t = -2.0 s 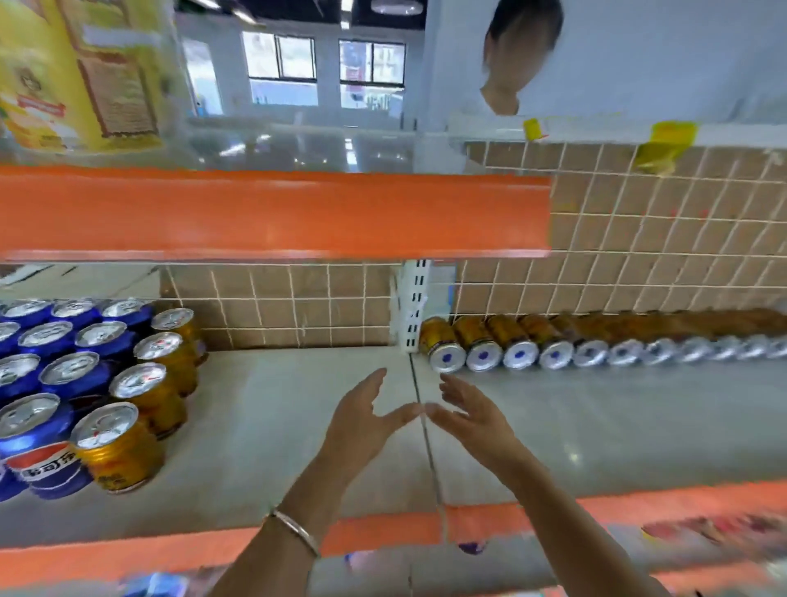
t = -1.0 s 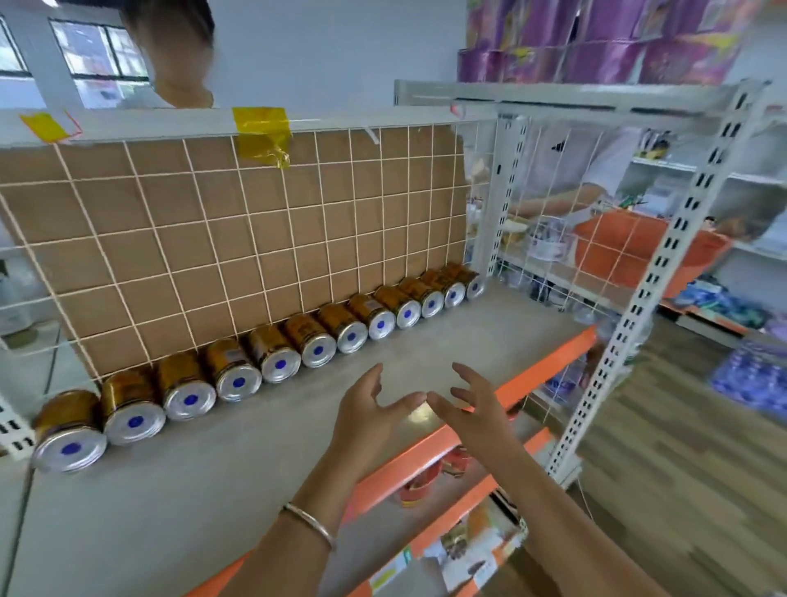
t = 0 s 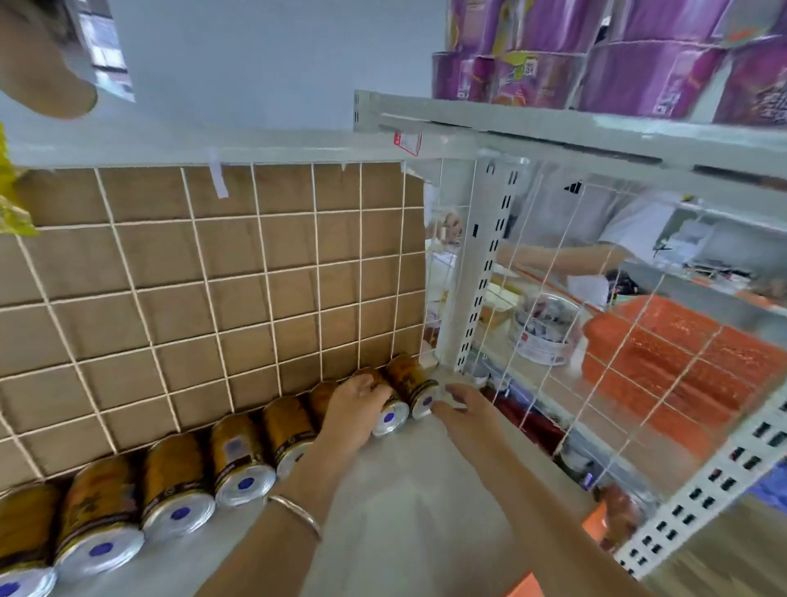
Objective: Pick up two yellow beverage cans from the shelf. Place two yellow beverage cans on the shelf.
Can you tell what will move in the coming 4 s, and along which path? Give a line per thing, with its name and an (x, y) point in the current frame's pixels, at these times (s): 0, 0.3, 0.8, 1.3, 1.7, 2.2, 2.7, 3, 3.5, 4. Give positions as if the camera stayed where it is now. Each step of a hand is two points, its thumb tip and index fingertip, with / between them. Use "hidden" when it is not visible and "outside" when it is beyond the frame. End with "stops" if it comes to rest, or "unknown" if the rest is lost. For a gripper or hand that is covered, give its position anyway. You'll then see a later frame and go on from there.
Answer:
yellow beverage can: (412, 385) (414, 384) (426, 386) (441, 390) (446, 383) (307, 433) outside hidden hidden hidden
yellow beverage can: (382, 404) (386, 400) (392, 397) (401, 402) (405, 392) (242, 472) hidden hidden hidden hidden
left hand: (385, 388)/(376, 382) (411, 360)/(384, 378) (419, 368)/(384, 386) (430, 393)/(388, 397) (442, 385)/(394, 381) (283, 458)/(245, 459) unknown
right hand: (430, 398)/(442, 382) (420, 371)/(427, 367) (423, 381)/(433, 391) (428, 390)/(433, 396) (440, 389)/(440, 394) (305, 454)/(302, 450) outside unknown

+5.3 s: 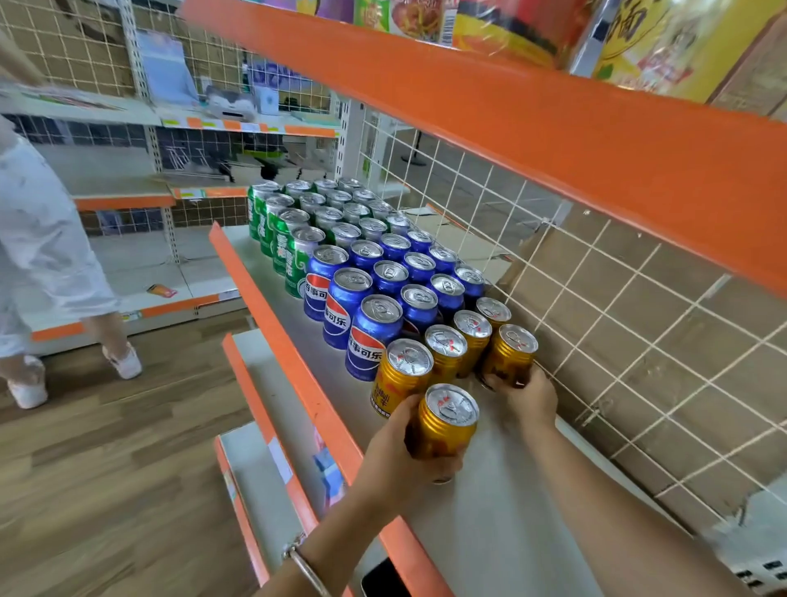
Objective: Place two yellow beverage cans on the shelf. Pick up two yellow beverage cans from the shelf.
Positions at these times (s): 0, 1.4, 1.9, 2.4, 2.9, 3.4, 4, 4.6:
yellow beverage can: (443, 426) (489, 377) stops
left hand: (462, 464)/(438, 395) (437, 448)/(431, 445) (450, 452)/(454, 438) (528, 468)/(489, 423) outside/(659, 528) unknown
right hand: (485, 376)/(507, 365) (463, 400)/(501, 382) (465, 399)/(504, 382) (524, 462)/(544, 427) outside unknown

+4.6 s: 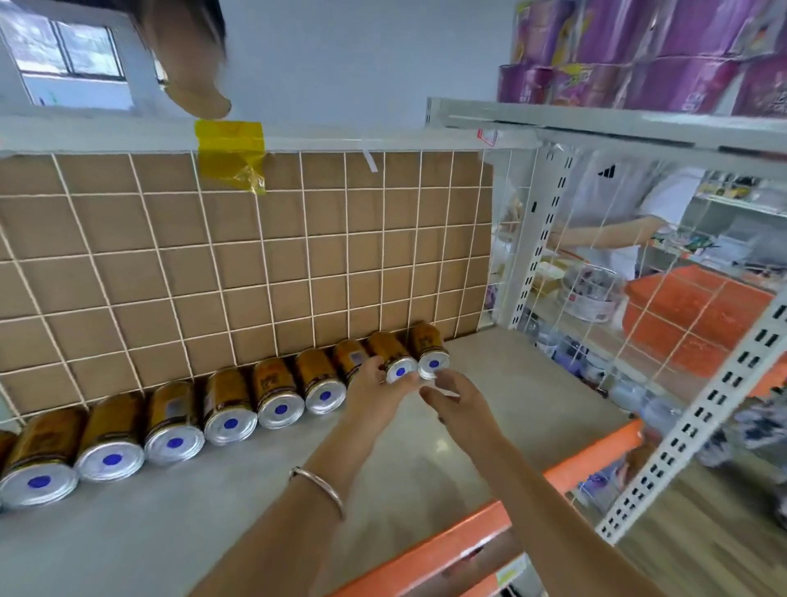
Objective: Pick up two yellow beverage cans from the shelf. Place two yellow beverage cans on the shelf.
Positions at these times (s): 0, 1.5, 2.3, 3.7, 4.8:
yellow beverage can: (428, 348) (466, 354) (374, 387) hidden outside
yellow beverage can: (391, 356) (427, 371) (326, 422) hidden hidden
left hand: (416, 369)/(387, 357) (450, 357)/(417, 369) (367, 410)/(306, 420) unknown
right hand: (422, 386)/(430, 369) (459, 365)/(451, 361) (373, 400)/(370, 392) unknown

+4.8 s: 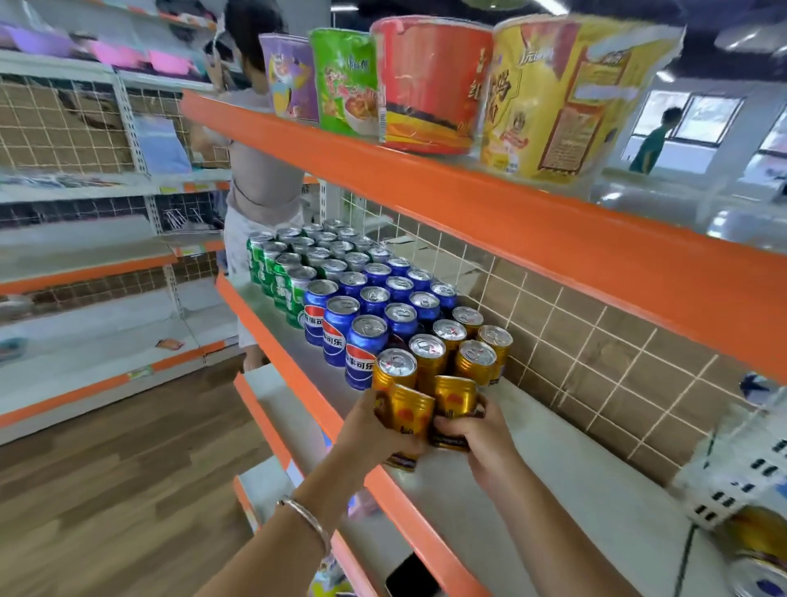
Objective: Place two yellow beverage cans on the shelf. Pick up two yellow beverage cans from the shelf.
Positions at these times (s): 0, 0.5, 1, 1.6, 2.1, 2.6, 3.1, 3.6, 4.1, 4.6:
yellow beverage can: (454, 412) (454, 388) stops
yellow beverage can: (406, 426) (408, 422) (402, 418) (415, 416) (423, 409) stops
left hand: (430, 450)/(401, 398) (419, 455)/(402, 393) (422, 454)/(394, 390) (412, 454)/(402, 406) (392, 442)/(395, 428) (449, 484)/(458, 474) outside/(648, 552) outside unknown
right hand: (430, 428)/(446, 394) (421, 407)/(462, 368) (423, 408)/(489, 369) (401, 440)/(424, 398) (399, 427)/(443, 412) (452, 447)/(478, 428) outside outside unknown

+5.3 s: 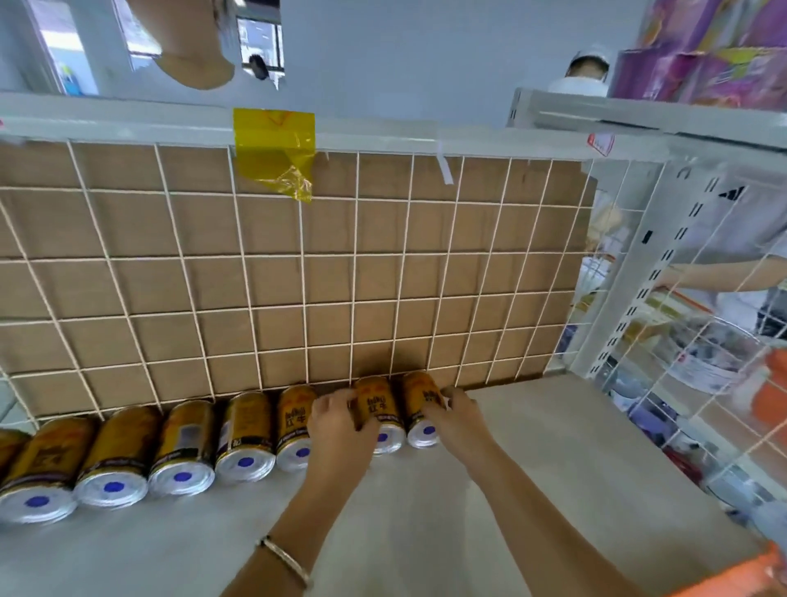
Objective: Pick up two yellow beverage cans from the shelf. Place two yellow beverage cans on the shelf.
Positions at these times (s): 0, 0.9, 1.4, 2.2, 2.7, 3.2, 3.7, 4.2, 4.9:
yellow beverage can: (422, 407) (446, 423) (435, 436) outside hidden hidden outside outside outside
yellow beverage can: (379, 414) (400, 437) (387, 466) outside hidden hidden hidden outside outside
left hand: (369, 414)/(354, 390) (443, 418)/(383, 426) (427, 476)/(417, 450) outside unknown
right hand: (422, 404)/(435, 393) (445, 432)/(436, 429) (447, 471)/(412, 433) outside unknown

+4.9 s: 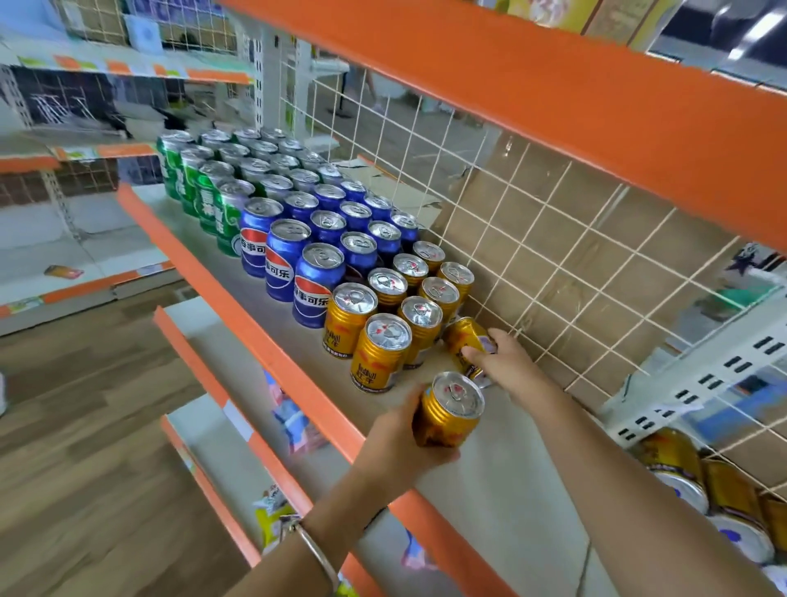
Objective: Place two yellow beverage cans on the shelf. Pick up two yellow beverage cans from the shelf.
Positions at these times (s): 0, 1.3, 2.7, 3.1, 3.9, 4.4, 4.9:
yellow beverage can: (472, 348) (485, 322) (488, 300) (488, 300) hidden hidden hidden
yellow beverage can: (448, 411) (450, 406) (472, 338) (469, 330) (478, 335) hidden hidden
left hand: (457, 453)/(440, 381) (459, 450)/(444, 379) (446, 418)/(426, 365) (433, 414)/(429, 391) (723, 554)/(669, 505) outside outside
right hand: (460, 347)/(485, 328) (472, 340)/(491, 332) (456, 341)/(494, 330) (446, 339)/(488, 324) (707, 528)/(785, 536) outside outside

